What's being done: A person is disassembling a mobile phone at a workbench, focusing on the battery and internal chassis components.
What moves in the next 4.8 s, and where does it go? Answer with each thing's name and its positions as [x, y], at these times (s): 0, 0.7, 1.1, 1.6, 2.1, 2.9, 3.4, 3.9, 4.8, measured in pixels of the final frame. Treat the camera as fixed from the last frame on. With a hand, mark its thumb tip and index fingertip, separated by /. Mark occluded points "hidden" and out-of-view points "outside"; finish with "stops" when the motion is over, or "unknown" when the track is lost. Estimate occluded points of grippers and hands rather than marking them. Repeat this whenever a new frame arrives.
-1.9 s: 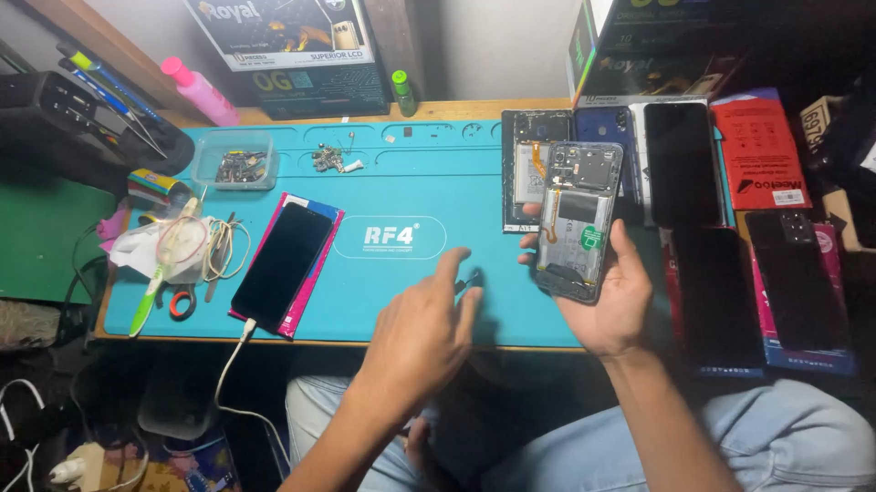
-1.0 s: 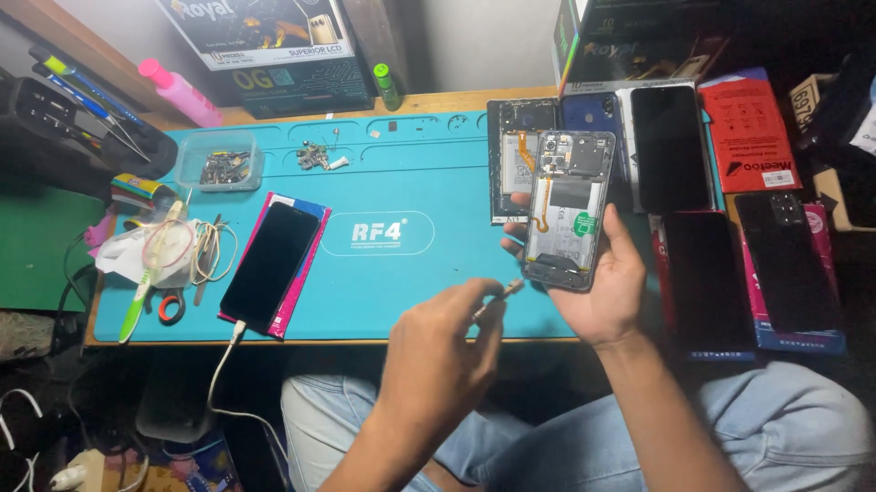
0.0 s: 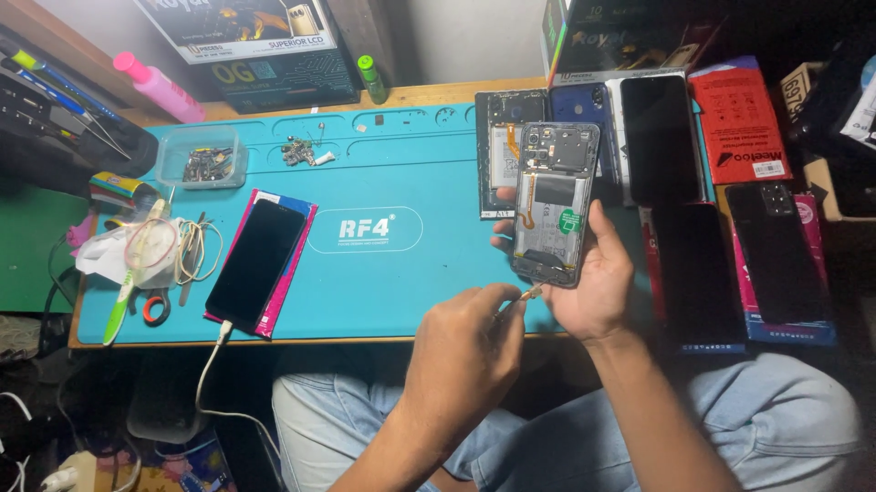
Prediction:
small precision screwdriver: [509, 309] [522, 300] [527, 299] [517, 306] [517, 305] [521, 297] [514, 299] [516, 301] [377, 284]
left hand: [518, 306]/[516, 310] [499, 323]/[516, 312] [526, 309]/[519, 319] [530, 321]/[511, 301] [519, 316]/[511, 302] [526, 301]/[502, 315] [520, 302]/[493, 316] [515, 296]/[485, 322] [415, 276]/[400, 285]
right hand: [594, 199]/[521, 182] [587, 210]/[517, 193] [593, 208]/[524, 191] [591, 210]/[519, 196] [585, 210]/[514, 195] [590, 207]/[520, 191] [588, 209]/[515, 192] [579, 213]/[510, 196] [578, 205]/[514, 184]

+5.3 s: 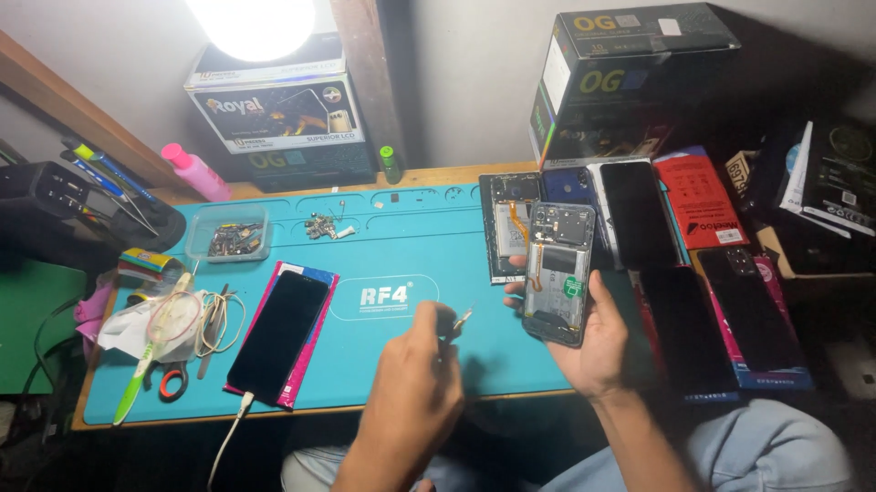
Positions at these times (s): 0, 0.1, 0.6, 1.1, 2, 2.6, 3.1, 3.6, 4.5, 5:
small precision screwdriver: [446, 339] [481, 361] [504, 362] [513, 357] [523, 348] [521, 350] [521, 349] [517, 356] [491, 343] [476, 335]
left hand: [447, 349]/[453, 329] [495, 359]/[492, 359] [518, 357]/[516, 356] [520, 357]/[508, 376] [527, 354]/[512, 370] [523, 372]/[513, 348] [523, 363]/[515, 350] [521, 361]/[504, 373] [438, 329]/[425, 343] [468, 351]/[480, 316]

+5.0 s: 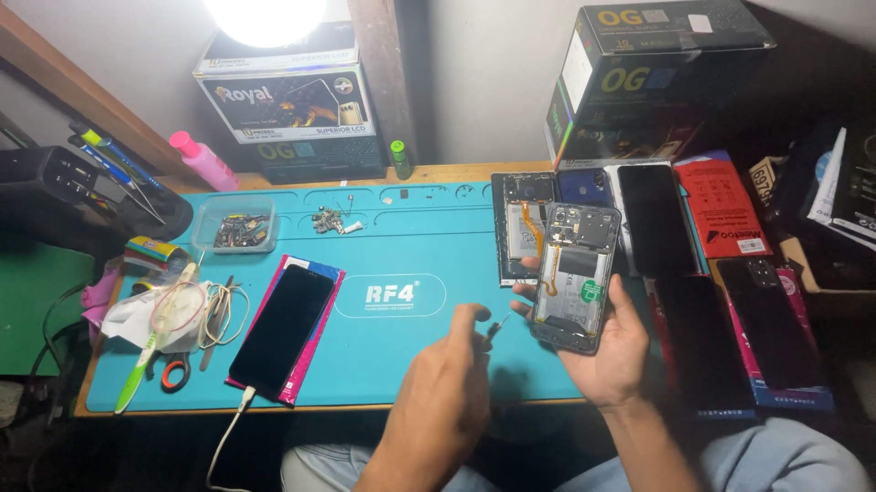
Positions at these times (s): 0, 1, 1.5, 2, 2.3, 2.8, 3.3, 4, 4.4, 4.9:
small precision screwdriver: [485, 340] [519, 342] [526, 342] [524, 337] [522, 335] [523, 338] stops
left hand: [475, 356]/[489, 321] [503, 360]/[508, 362] [511, 362]/[508, 360] [521, 340]/[507, 355] [521, 340]/[504, 359] [523, 339]/[506, 354] [522, 348]/[507, 348] [496, 362]/[513, 347] [513, 350]/[504, 361] [490, 372]/[511, 352]

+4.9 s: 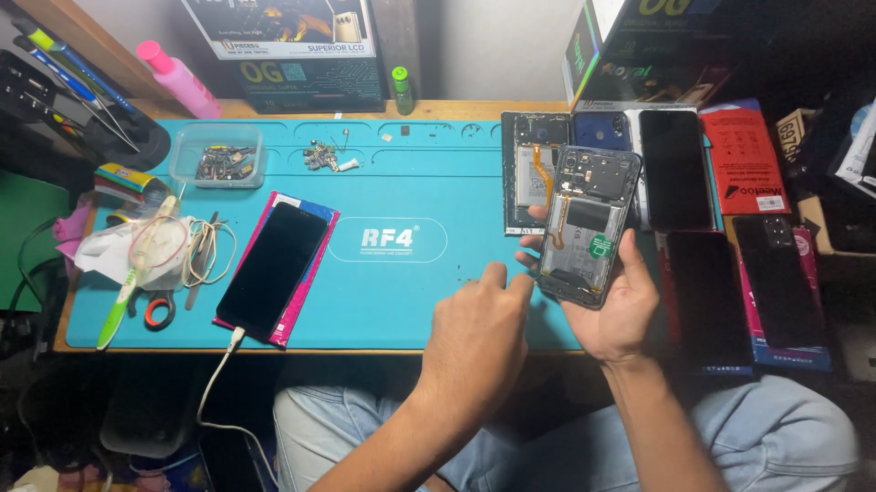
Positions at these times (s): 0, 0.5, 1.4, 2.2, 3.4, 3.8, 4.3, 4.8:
opened phone with green sticker: [589, 225] [578, 229] [582, 227] [589, 224] [589, 223] [589, 224] [585, 227] [573, 249]
small precision screwdriver: [523, 291] [523, 292] [522, 289] [491, 278] [543, 317] [529, 312] [515, 310] [541, 271]
left hand: [491, 320]/[513, 300] [513, 305]/[503, 308] [511, 304]/[506, 291] [499, 298]/[497, 256] [554, 319]/[557, 308] [540, 311]/[543, 302] [524, 311]/[530, 296] [551, 278]/[553, 259]
right hand: [628, 230]/[558, 202] [618, 233]/[560, 199] [621, 229]/[566, 198] [629, 227]/[559, 196] [631, 223]/[562, 196] [630, 221]/[564, 194] [625, 225]/[559, 195] [615, 236]/[545, 224]

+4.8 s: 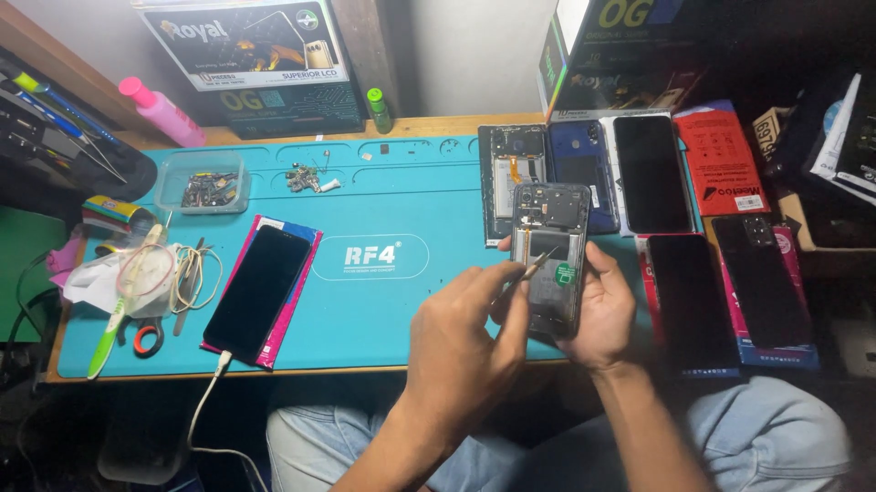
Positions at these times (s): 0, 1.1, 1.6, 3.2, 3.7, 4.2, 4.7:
small precision screwdriver: [513, 284] hidden hidden [549, 252] [391, 311] [442, 286] [509, 253]
left hand: [522, 291]/[524, 272] [523, 321]/[561, 275] [537, 341]/[559, 277] [521, 331]/[529, 282] [433, 311]/[426, 301] [412, 293]/[432, 238] [511, 257]/[510, 255]
right hand: [589, 245]/[520, 236] [541, 310]/[565, 262] [571, 277]/[570, 267] [580, 252]/[532, 241] [605, 233]/[541, 216] [602, 235]/[536, 218] [596, 247]/[546, 225]

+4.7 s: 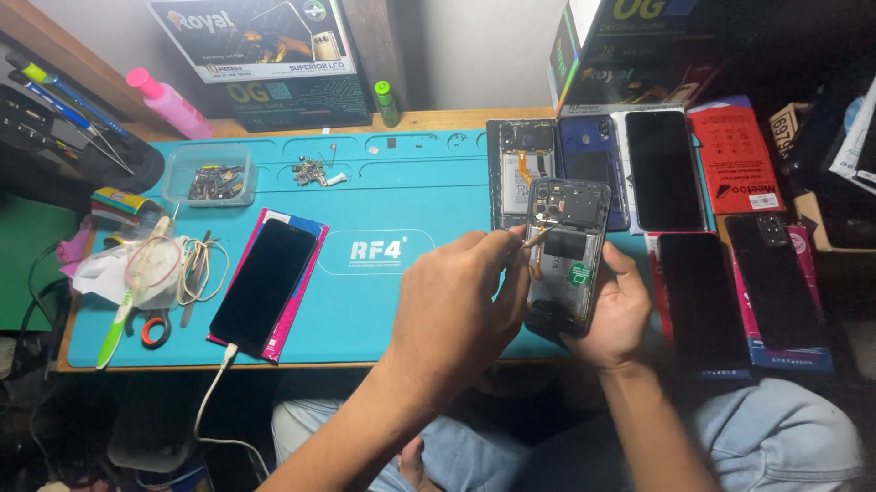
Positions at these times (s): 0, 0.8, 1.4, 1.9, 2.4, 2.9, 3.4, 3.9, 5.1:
small precision screwdriver: [517, 251] [519, 239] hidden hidden [534, 236] [471, 260] [395, 301] [445, 244] [506, 244]
left hand: [520, 256]/[519, 254] [508, 269]/[528, 264] [511, 264]/[520, 262] [506, 270]/[520, 261] [514, 263]/[519, 260] [445, 313]/[481, 226] [422, 292]/[418, 299] [435, 263]/[444, 238] [502, 259]/[495, 266]
right hand: [606, 246]/[555, 223] [600, 254]/[545, 234] [600, 252]/[545, 236] [599, 252]/[543, 234] [598, 252]/[545, 234] [613, 242]/[543, 215] [611, 242]/[542, 213] [609, 242]/[537, 219] [599, 257]/[538, 238]

